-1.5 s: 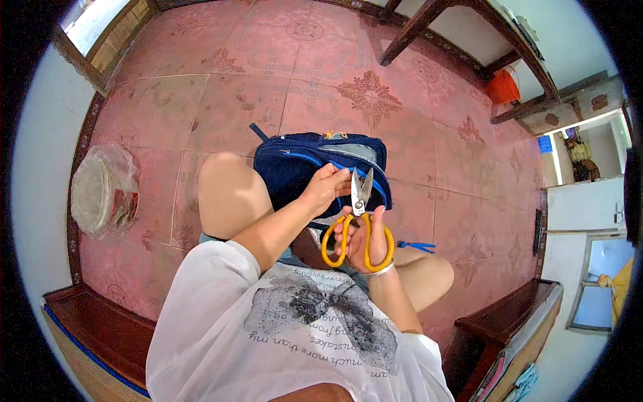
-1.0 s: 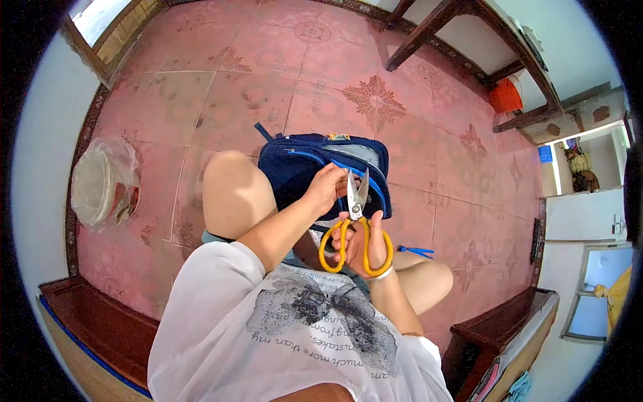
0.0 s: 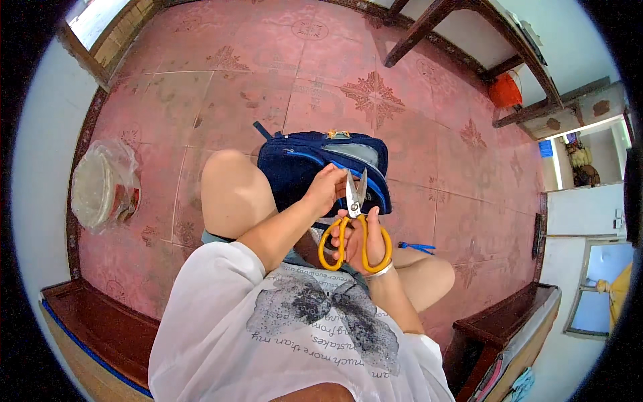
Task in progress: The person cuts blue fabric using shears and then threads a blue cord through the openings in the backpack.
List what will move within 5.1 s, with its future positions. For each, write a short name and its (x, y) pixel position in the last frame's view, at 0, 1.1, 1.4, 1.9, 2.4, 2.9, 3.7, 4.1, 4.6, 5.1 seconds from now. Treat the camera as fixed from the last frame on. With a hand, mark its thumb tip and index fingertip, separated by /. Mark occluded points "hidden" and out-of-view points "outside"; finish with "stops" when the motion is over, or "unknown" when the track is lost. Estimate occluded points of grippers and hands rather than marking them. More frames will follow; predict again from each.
navy blue backpack: (320, 167) (320, 165) (318, 165) (318, 167) (318, 167) (319, 168) (318, 169) (316, 169) (320, 135) (315, 148)
yellow-handled shears: (356, 223) (362, 222) (359, 223) (358, 223) (358, 226) (359, 225) (380, 224) (385, 218) (376, 227) (351, 232)
left hand: (344, 169)/(346, 172) (343, 164)/(341, 170) (342, 168)/(338, 169) (346, 174)/(343, 176) (344, 173)/(341, 176) (345, 176)/(343, 180) (348, 177)/(344, 179) (353, 158)/(348, 160) (350, 163)/(343, 163) (334, 187)/(332, 186)
right hand: (380, 208)/(341, 214) (382, 209)/(349, 215) (378, 209)/(346, 215) (376, 209)/(344, 216) (374, 211)/(343, 219) (375, 211)/(345, 220) (371, 231)/(386, 213) (378, 224)/(379, 212) (387, 229)/(363, 221) (356, 221)/(338, 227)

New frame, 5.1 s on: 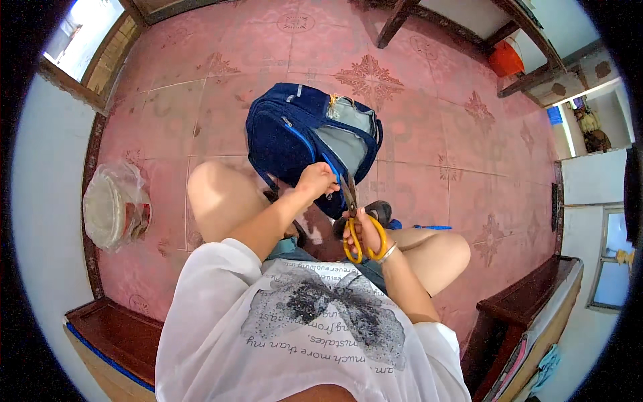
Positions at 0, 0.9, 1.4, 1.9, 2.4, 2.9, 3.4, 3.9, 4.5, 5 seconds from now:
navy blue backpack: (312, 139) (311, 138) (312, 142) (313, 141) (313, 142) (312, 142) (312, 143) (313, 144) (314, 154) (313, 154)
yellow-handled shears: (358, 221) (349, 209) (347, 194) (349, 202) (349, 205) (350, 202) (339, 208) (348, 206) (345, 179) (348, 172)
left hand: (336, 176)/(334, 176) (333, 179)/(330, 178) (330, 176)/(328, 176) (325, 170)/(325, 169) (329, 174)/(327, 173) (330, 178)/(327, 178) (327, 173)/(327, 175) (325, 169)/(324, 169) (332, 192)/(326, 192) (329, 186)/(327, 188)
right hand: (362, 208)/(345, 217) (344, 212)/(344, 218) (356, 178)/(337, 194) (355, 192)/(339, 208) (352, 201)/(342, 217) (343, 207)/(353, 212) (351, 195)/(333, 208) (352, 202)/(344, 215) (333, 190)/(341, 178) (339, 186)/(345, 169)

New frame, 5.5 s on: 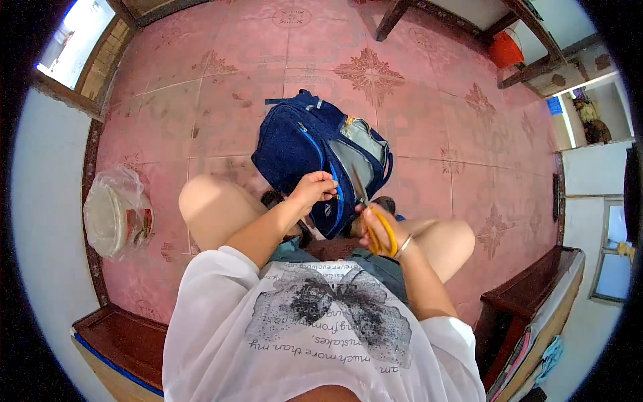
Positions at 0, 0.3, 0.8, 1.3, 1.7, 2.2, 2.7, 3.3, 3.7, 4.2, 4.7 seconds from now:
yellow-handled shears: (371, 213) (365, 226) (361, 218) (381, 192) (369, 191) (378, 198) (397, 180) stops
left hand: (336, 182)/(334, 183) (336, 181)/(334, 181) (336, 181)/(334, 182) (338, 185)/(334, 185) (335, 185)/(331, 187) (321, 166)/(320, 167) (330, 189)/(328, 193) (327, 196)/(320, 194) (328, 200)/(324, 199) (332, 199)/(330, 200) (334, 196)/(330, 205)
right hand: (366, 208)/(359, 211) (361, 219)/(352, 228) (356, 215)/(353, 224) (368, 191)/(377, 185) (358, 201)/(373, 183) (368, 203)/(377, 194) (334, 186)/(343, 197) (334, 194)/(340, 198) (344, 200)/(351, 203) (338, 200)/(345, 197) (333, 201)/(340, 195)

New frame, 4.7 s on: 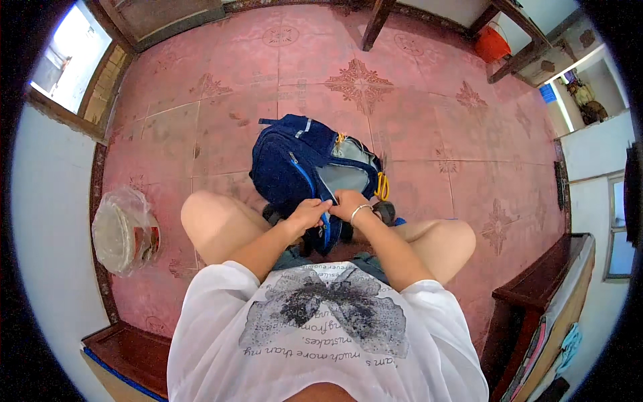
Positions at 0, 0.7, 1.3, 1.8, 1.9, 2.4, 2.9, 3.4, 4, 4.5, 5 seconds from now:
left hand: (331, 204)/(327, 212) (333, 215)/(330, 218) (325, 198)/(322, 201) (325, 198)/(330, 204) (327, 201)/(330, 207) (329, 205)/(333, 210) (327, 204)/(331, 204) (329, 208)/(328, 211) (327, 201)/(324, 195) (333, 220)/(335, 207) (333, 217)/(333, 212)
right hand: (330, 209)/(337, 203) (335, 210)/(343, 212) (328, 189)/(330, 200) (332, 189)/(346, 197) (335, 187)/(349, 195) (341, 190)/(352, 190) (331, 211)/(333, 207) (342, 204)/(349, 198) (339, 197)/(345, 189) (335, 191)/(334, 174) (357, 190)/(350, 186)

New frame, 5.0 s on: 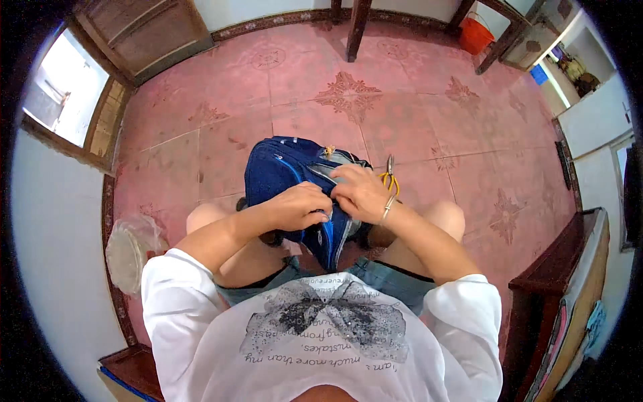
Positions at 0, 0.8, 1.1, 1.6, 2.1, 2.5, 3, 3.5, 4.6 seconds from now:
navy blue backpack: (307, 187) (305, 165) (306, 167) (307, 167) (305, 161) (306, 164) (305, 166) (308, 168) (313, 172)
left hand: (325, 221)/(325, 216) (294, 204)/(284, 199) (317, 214)/(318, 206) (308, 204)/(292, 199) (314, 207)/(315, 197) (317, 209)/(314, 206) (303, 199)/(288, 196) (310, 194)/(303, 186) (262, 155)/(255, 166)
right hand: (347, 193)/(340, 191) (359, 201)/(358, 192) (353, 188)/(339, 181) (336, 214)/(350, 202) (341, 182)/(356, 178) (334, 205)/(324, 179) (350, 200)/(368, 187) (354, 178)/(354, 168) (367, 194)/(371, 183)

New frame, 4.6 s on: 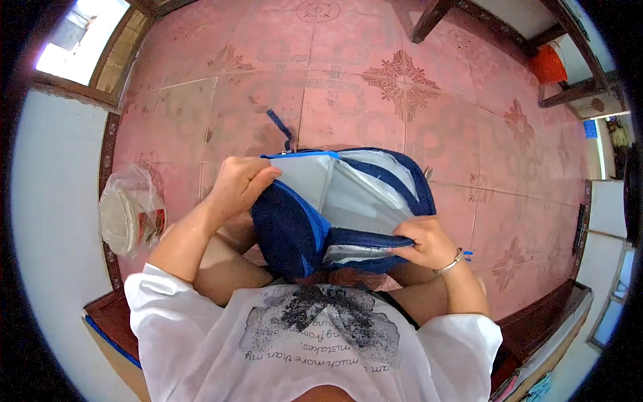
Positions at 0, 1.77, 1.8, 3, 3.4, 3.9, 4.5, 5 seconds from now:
navy blue backpack: (340, 209) (346, 214) (345, 214) (350, 226) (346, 222) (373, 196) (330, 212) (331, 200)
left hand: (277, 171)/(266, 179) (329, 219)/(325, 210) (333, 229)/(333, 219) (330, 206)/(328, 181) (333, 196)/(318, 185) (356, 211)/(342, 199) (328, 248)/(308, 237) (328, 210)/(321, 200)
right hand: (393, 250)/(403, 237) (378, 221)/(394, 223) (377, 221)/(392, 224) (334, 310)/(337, 304) (335, 307)/(339, 301) (378, 205)/(382, 197) (370, 247)/(386, 241) (377, 222)/(375, 206)

